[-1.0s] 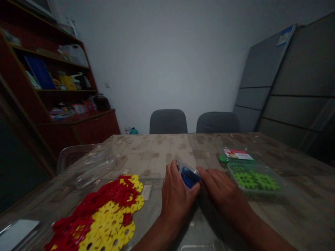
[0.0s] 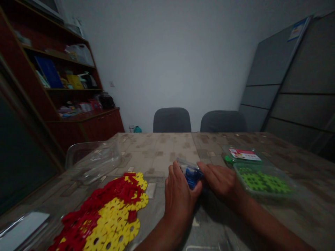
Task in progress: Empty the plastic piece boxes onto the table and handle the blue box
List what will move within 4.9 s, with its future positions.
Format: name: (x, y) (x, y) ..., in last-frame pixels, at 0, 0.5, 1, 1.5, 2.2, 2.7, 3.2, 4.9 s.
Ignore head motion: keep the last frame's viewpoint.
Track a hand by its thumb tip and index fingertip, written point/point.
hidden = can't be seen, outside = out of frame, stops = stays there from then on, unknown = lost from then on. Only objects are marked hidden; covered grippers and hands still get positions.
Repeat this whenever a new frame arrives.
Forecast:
clear plastic box of blue pieces: (191, 177) (190, 178) (190, 178) (193, 192) (200, 208) (200, 227) (198, 233) (206, 235)
left hand: (194, 181)/(178, 163) (194, 181)/(178, 164) (194, 183)/(177, 165) (174, 198)/(183, 191) (168, 196)/(174, 188) (183, 203)/(174, 202) (185, 208)/(179, 209) (202, 236)/(196, 214)
right hand: (204, 174)/(198, 165) (204, 174)/(196, 165) (203, 176)/(195, 167) (198, 207)/(191, 201) (201, 210)/(197, 210) (195, 200)/(192, 203) (193, 205)/(192, 209) (193, 204)/(202, 210)

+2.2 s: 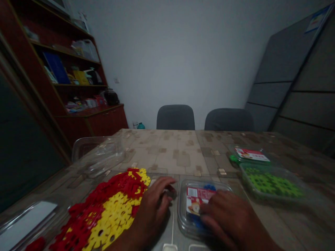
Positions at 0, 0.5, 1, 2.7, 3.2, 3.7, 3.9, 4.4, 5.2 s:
clear plastic box of blue pieces: (204, 207) (204, 226) (201, 231) (210, 234) (218, 235) (219, 237) (219, 239) (217, 233) (203, 205)
left hand: (171, 193)/(177, 185) (186, 200)/(177, 199) (189, 206)/(182, 206) (205, 235)/(199, 212) unknown
right hand: (205, 208)/(201, 208) (198, 198)/(196, 201) (197, 203)/(196, 207) (197, 202)/(206, 209) (188, 198)/(201, 208) (184, 195)/(200, 208) (181, 198)/(199, 205) (203, 199)/(210, 204) (229, 227)/(220, 211)

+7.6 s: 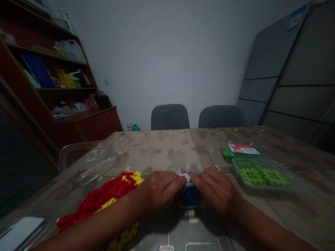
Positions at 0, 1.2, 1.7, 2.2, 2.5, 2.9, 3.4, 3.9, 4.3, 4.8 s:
left hand: (182, 188)/(187, 183) (183, 187)/(178, 164) (186, 191)/(186, 188) (189, 185)/(188, 178) (190, 190)/(192, 184) (188, 190)/(193, 180) (189, 187)/(193, 178) (195, 186)/(197, 180) (173, 183)/(180, 174) (181, 180)/(188, 173)
right hand: (199, 187)/(192, 183) (200, 188)/(192, 184) (204, 189)/(198, 183) (202, 188)/(196, 183) (203, 193)/(196, 183) (205, 188)/(198, 180) (202, 187)/(195, 180) (201, 184)/(195, 182) (199, 187)/(196, 184) (199, 174)/(196, 173)

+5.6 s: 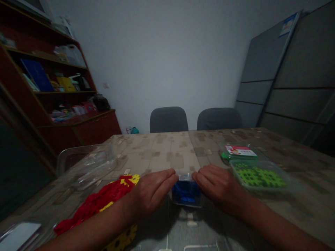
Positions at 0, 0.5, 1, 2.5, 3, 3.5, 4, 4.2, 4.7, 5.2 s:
clear plastic box of blue pieces: (186, 190) (186, 189) (186, 190) (190, 191) (189, 192) (198, 193) (203, 189) (204, 188) (204, 183) (204, 179)
left hand: (167, 187)/(176, 178) (174, 189)/(181, 180) (172, 184)/(176, 177) (183, 182)/(182, 170) (190, 186)/(188, 174) (207, 198)/(189, 166) (213, 196)/(200, 174) (214, 195)/(201, 172) (216, 186)/(202, 166) (216, 181)/(201, 163)
right hand: (196, 181)/(196, 185) (191, 182)/(187, 179) (192, 181)/(189, 180) (193, 184)/(190, 182) (196, 188)/(190, 181) (216, 202)/(205, 188) (225, 193)/(218, 184) (225, 189)/(218, 180) (224, 179)/(217, 171) (226, 176)/(214, 164)

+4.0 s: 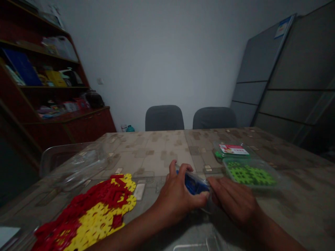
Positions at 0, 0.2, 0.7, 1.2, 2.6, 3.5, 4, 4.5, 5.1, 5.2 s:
clear plastic box of blue pieces: (195, 188) (196, 187) (196, 182) (196, 178) (201, 172) (200, 177) (198, 179) (193, 180) stops
left hand: (205, 195)/(193, 172) (205, 194)/(193, 171) (208, 185)/(195, 165) (208, 180)/(194, 162) (216, 183)/(202, 161) (215, 187)/(202, 166) (210, 188)/(197, 169) (204, 189)/(190, 169) (196, 183)/(199, 172) (198, 183)/(201, 177)
right hand: (215, 193)/(209, 183) (216, 188)/(209, 179) (216, 178)/(208, 169) (217, 175)/(206, 163) (222, 175)/(221, 177) (223, 182)/(218, 183) (220, 185)/(212, 176) (215, 185)/(210, 179) (209, 183)/(202, 175) (209, 182)/(202, 175)

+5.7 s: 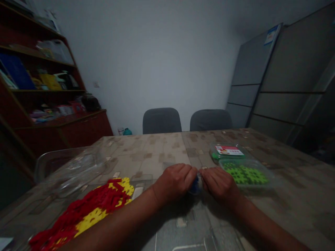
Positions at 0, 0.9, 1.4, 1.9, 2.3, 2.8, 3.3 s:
clear plastic box of blue pieces: (191, 182) (183, 194) (180, 192) (186, 196) (183, 198) (188, 201) (185, 201)
left hand: (195, 177)/(194, 176) (169, 191)/(174, 186) (156, 196)/(164, 189) (161, 217)/(171, 208) (171, 204)/(173, 193) (186, 208)/(173, 170) (184, 207)/(181, 173)
right hand: (204, 179)/(200, 178) (210, 198)/(201, 193) (198, 198)/(192, 189) (192, 216)/(183, 209) (194, 203)/(188, 199) (199, 207)/(189, 197) (194, 203)/(186, 194)

